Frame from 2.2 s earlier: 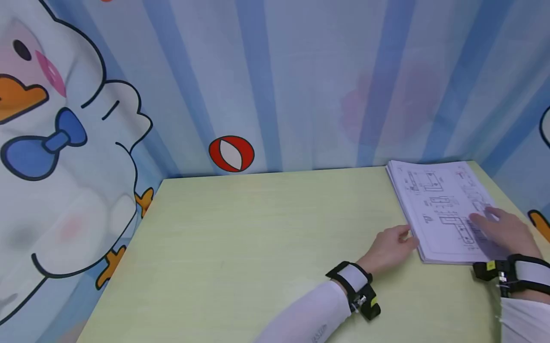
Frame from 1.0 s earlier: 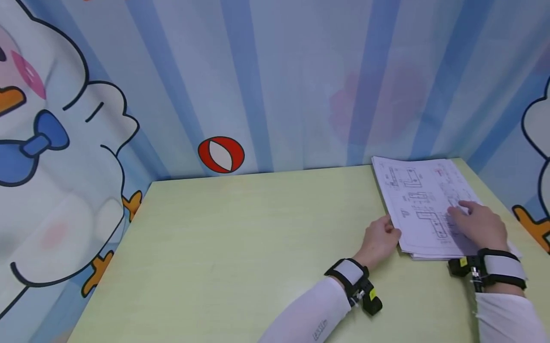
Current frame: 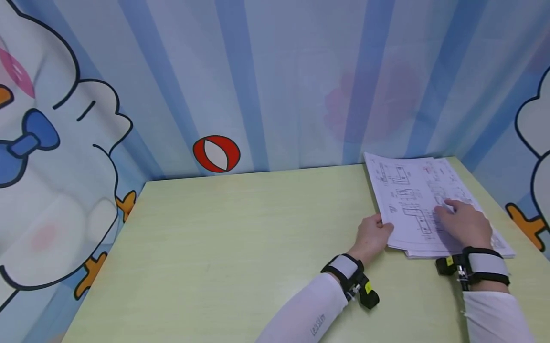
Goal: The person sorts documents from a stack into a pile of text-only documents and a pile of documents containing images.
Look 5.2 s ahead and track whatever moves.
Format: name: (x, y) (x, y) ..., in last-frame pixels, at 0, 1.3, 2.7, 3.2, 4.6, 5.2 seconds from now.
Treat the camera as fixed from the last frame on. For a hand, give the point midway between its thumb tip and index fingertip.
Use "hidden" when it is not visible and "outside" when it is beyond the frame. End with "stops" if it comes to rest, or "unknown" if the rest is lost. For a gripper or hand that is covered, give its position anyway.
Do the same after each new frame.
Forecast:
technical drawing sheet: (421, 201) (400, 199) (333, 192) (297, 191) (218, 213) (218, 215)
left hand: (384, 218) (361, 217) (295, 215) (260, 217) (181, 233) (180, 228)
right hand: (430, 203) (415, 202) (343, 203) (327, 188) (250, 216) (253, 215)

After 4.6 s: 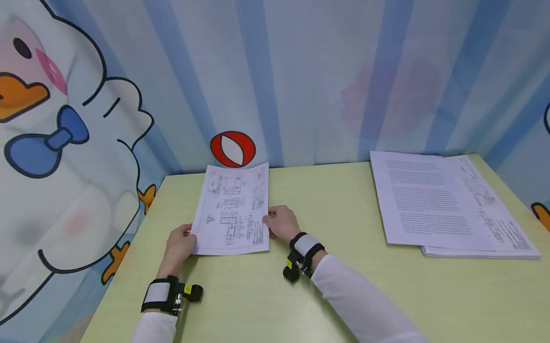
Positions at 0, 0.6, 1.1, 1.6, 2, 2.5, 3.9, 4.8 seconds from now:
text-only sheet: (428, 198) (428, 198) (428, 198) (428, 198) (428, 198) (428, 198) (422, 197) (395, 181)
left hand: (199, 226) (197, 221) (224, 201) (258, 185) (289, 184) (325, 193) (387, 212) (357, 205)
right hand: (265, 211) (268, 210) (290, 197) (346, 178) (377, 180) (408, 182) (440, 192) (419, 185)

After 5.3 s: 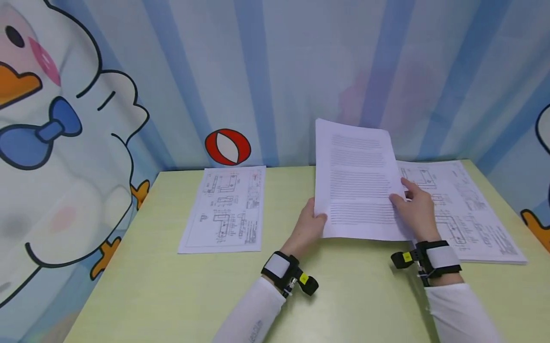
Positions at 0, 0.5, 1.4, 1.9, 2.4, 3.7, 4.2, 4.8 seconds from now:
text-only sheet: (359, 182) (327, 194) (320, 208) stops
technical drawing sheet: (451, 209) (451, 209) (451, 209) (451, 209) (451, 209) (443, 206) (433, 204) (427, 203)
left hand: (321, 204) (294, 214) (280, 218) (289, 206) (347, 207) (396, 224) (392, 223) (383, 224)
right hand: (389, 184) (357, 192) (350, 205) (373, 194) (419, 191) (446, 209) (438, 210) (435, 204)

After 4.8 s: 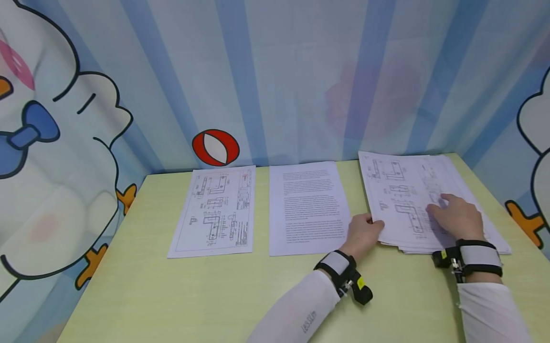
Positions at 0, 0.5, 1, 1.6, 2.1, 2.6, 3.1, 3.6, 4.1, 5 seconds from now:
technical drawing sheet: (413, 199) (393, 195) (360, 177) (287, 177) (232, 192) (215, 207) stops
left hand: (373, 221) (353, 212) (316, 202) (247, 201) (199, 217) (182, 225) (181, 226) (195, 209) (267, 201) (355, 207)
right hand: (423, 199) (402, 196) (383, 184) (314, 191) (267, 201) (249, 211) (250, 209) (264, 202) (301, 185) (412, 189)

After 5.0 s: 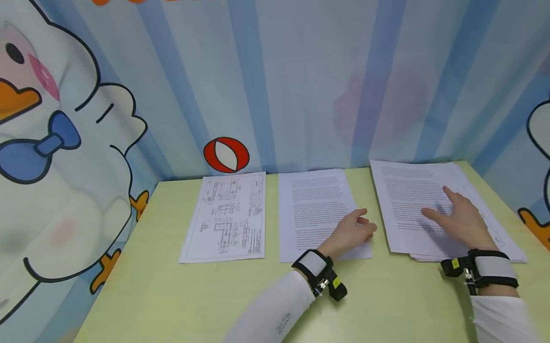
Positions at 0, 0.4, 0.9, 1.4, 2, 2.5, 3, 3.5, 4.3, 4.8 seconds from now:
text-only sheet: (426, 207) (424, 207) (417, 206) (397, 196) (340, 192) (319, 206) (318, 213) stops
technical drawing sheet with red marks: hidden hidden hidden (446, 212) (446, 212) (446, 212) (446, 212) (446, 212) (431, 212) (430, 212)
left hand: (365, 214) (382, 220) (377, 221) (355, 214) (303, 213) (284, 224) (280, 225) (293, 209) (361, 213) (390, 224)
right hand: (422, 195) (440, 202) (438, 197) (420, 195) (367, 194) (346, 204) (350, 202) (372, 189) (431, 195) (446, 205)

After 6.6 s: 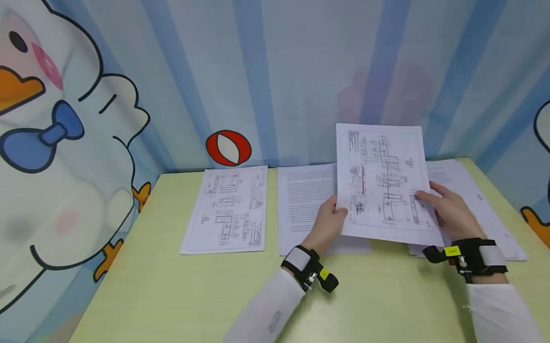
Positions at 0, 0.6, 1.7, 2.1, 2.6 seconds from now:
technical drawing sheet with red marks: (385, 183) (322, 175) (230, 200) (230, 208) (232, 209)
left hand: (342, 198) (284, 194) (198, 213) (197, 217) (194, 209)
right hand: (408, 184) (346, 185) (261, 211) (263, 209) (269, 206)

